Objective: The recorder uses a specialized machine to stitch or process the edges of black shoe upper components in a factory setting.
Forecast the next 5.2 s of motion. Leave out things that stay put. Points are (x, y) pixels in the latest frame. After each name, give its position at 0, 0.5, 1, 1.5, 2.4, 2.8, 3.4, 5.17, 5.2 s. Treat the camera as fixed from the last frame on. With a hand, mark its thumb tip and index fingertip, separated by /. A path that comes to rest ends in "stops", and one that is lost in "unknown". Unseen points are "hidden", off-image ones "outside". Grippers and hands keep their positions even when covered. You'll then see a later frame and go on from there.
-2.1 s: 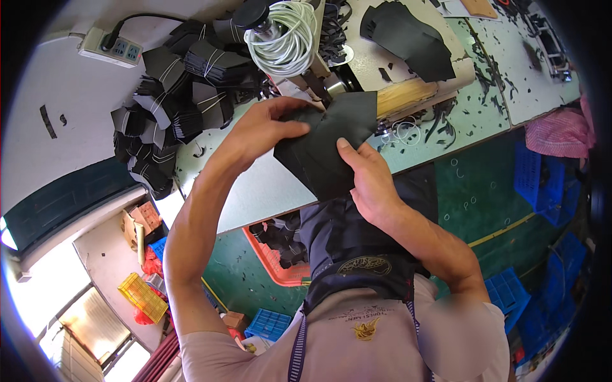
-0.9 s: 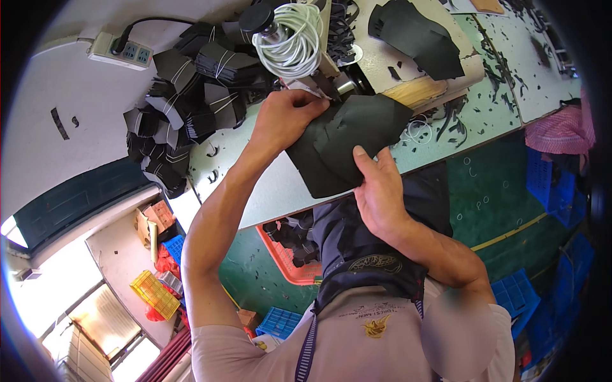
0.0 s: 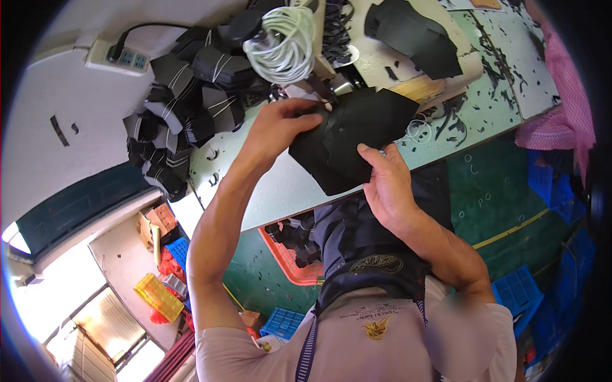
stack of black shoe upper pieces: (352, 138) (350, 142) (355, 144) (355, 146) (373, 134) (367, 260) (387, 268) (319, 136) (318, 137)
left hand: (316, 114)/(318, 111) (316, 119)/(313, 112) (316, 124)/(315, 119) (316, 120)/(314, 118) (317, 121)/(318, 121) (354, 267)/(361, 236) (368, 272)/(386, 244) (312, 123)/(312, 115) (312, 123)/(312, 115)
right hand: (363, 148)/(362, 132) (363, 153)/(362, 135) (366, 158)/(365, 137) (367, 161)/(363, 139) (381, 151)/(374, 131) (375, 266)/(367, 252) (416, 66)/(422, 38) (398, 96)/(378, 85) (402, 96)/(381, 84)

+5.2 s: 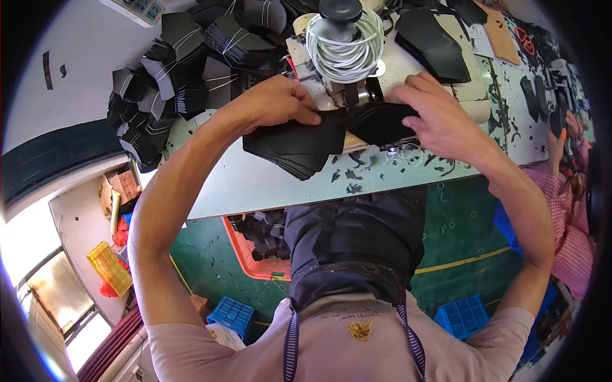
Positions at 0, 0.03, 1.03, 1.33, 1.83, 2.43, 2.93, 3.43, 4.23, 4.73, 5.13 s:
stack of black shoe upper pieces: (320, 138) (319, 139) (335, 136) (339, 136) (354, 133) (371, 131) (382, 131) (404, 186) (406, 174) (412, 161) (408, 161)
left hand: (318, 124)/(316, 115) (317, 124)/(316, 115) (317, 125)/(318, 117) (327, 120)/(325, 112) (323, 124)/(319, 116) (319, 125)/(315, 122) (334, 119)/(326, 125) (396, 187)/(410, 161) (404, 175)/(394, 143) (397, 178)/(395, 156) (397, 188)/(387, 157)
right hand: (408, 119)/(393, 104) (411, 120)/(394, 104) (400, 123)/(386, 105) (399, 120)/(381, 99) (405, 121)/(387, 102) (413, 127)/(393, 108) (415, 125)/(389, 111) (433, 201)/(419, 201) (425, 182)/(417, 141) (408, 163)/(395, 144) (430, 154)/(392, 139)

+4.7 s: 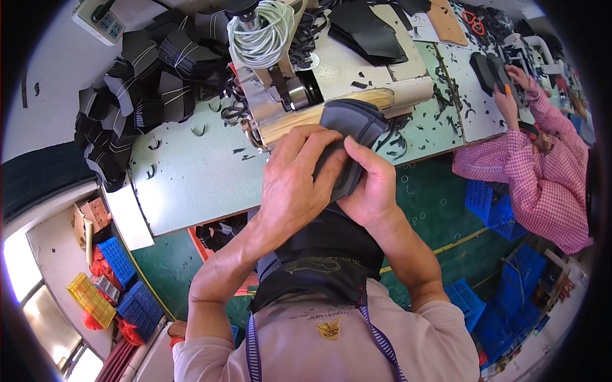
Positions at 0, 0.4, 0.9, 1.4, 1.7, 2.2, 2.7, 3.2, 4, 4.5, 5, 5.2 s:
stack of black shoe upper pieces: (350, 138) (346, 139) (353, 142) (359, 135) (340, 153) (346, 147) (359, 145) (354, 135) (329, 125) (291, 201) (296, 288) (289, 279)
pile of black shoe upper pieces: (366, 33) (366, 33) (366, 33) (366, 33) (366, 33) (366, 33) (366, 33) (366, 33) (359, 36) (319, 195) hidden hidden
single black shoe upper piece: hidden hidden (315, 130) (264, 152) (262, 140) (302, 130) hidden hidden hidden hidden hidden hidden
left hand: (338, 158)/(332, 136) (337, 166)/(324, 138) (286, 139)/(285, 128) (263, 129)/(262, 128) (264, 115)/(260, 115) (289, 124)/(283, 121) (351, 189)/(354, 169) (350, 143)/(347, 121) (314, 129)/(325, 113) (286, 205)/(280, 173) (286, 305)/(296, 256) (283, 294)/(292, 245)
right hand: (346, 140)/(332, 127) (367, 129)/(330, 123) (336, 134)/(332, 123) (350, 145)/(344, 118) (337, 165)/(319, 130) (336, 158)/(327, 138) (366, 153)/(335, 125) (366, 113)/(353, 90) (352, 50)/(355, 32) (323, 221)/(317, 175) (355, 154)/(356, 147) (357, 148)/(359, 145)

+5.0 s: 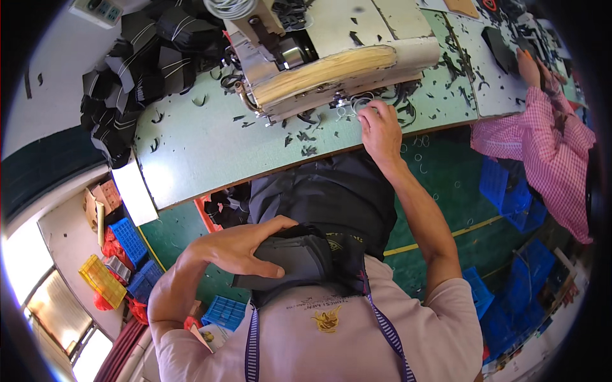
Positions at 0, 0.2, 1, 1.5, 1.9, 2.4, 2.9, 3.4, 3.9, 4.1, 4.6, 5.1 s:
stack of black shoe upper pieces: (292, 260) (284, 248) (284, 186) (278, 236) (246, 198) hidden hidden hidden hidden hidden hidden hidden
white rubber band: (363, 103) (358, 98) (291, 187) (271, 230) (224, 198) hidden hidden hidden hidden hidden hidden hidden
bundle of black shoe pieces: (186, 29) (186, 29) (186, 29) (186, 29) (186, 29) (186, 29) (207, 101) (262, 181) (254, 168) (263, 203) (276, 215) (270, 199)
white rubber band: hidden hidden hidden hidden hidden hidden (211, 99) (266, 188) (260, 183) (258, 192) (280, 190) (311, 122)
left hand: (280, 277)/(294, 225) (275, 265)/(288, 213) (278, 201)/(269, 146) (262, 249)/(285, 210) (250, 207)/(234, 178) (193, 75)/(178, 81) (213, 112)/(200, 107) (280, 203)/(253, 188) (273, 194)/(251, 169) (252, 227)/(259, 180) (258, 235)/(274, 190) (259, 222)/(268, 177)
right hand: (359, 120)/(360, 113) (361, 113)/(362, 109) (370, 253)/(292, 175) (275, 182)/(286, 187) (254, 262)/(227, 204) (281, 183)/(279, 151) (253, 144)/(251, 133) (281, 181)/(282, 180) (279, 185)/(292, 188) (291, 184)/(306, 188) (297, 185)/(314, 188) (317, 131)/(315, 145)

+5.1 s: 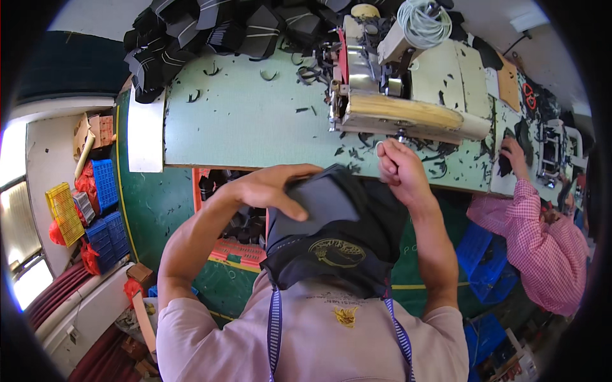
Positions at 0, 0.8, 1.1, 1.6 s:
bundle of black shoe pieces: (323, 199) (258, 126) (251, 141) (230, 141)
left hand: (304, 216)/(319, 178) (266, 145)/(245, 133) (267, 143)/(261, 140) (237, 146)/(241, 137)
right hand: (381, 156)/(374, 168) (270, 133)/(279, 132) (266, 129)/(273, 131) (275, 120)/(288, 98)

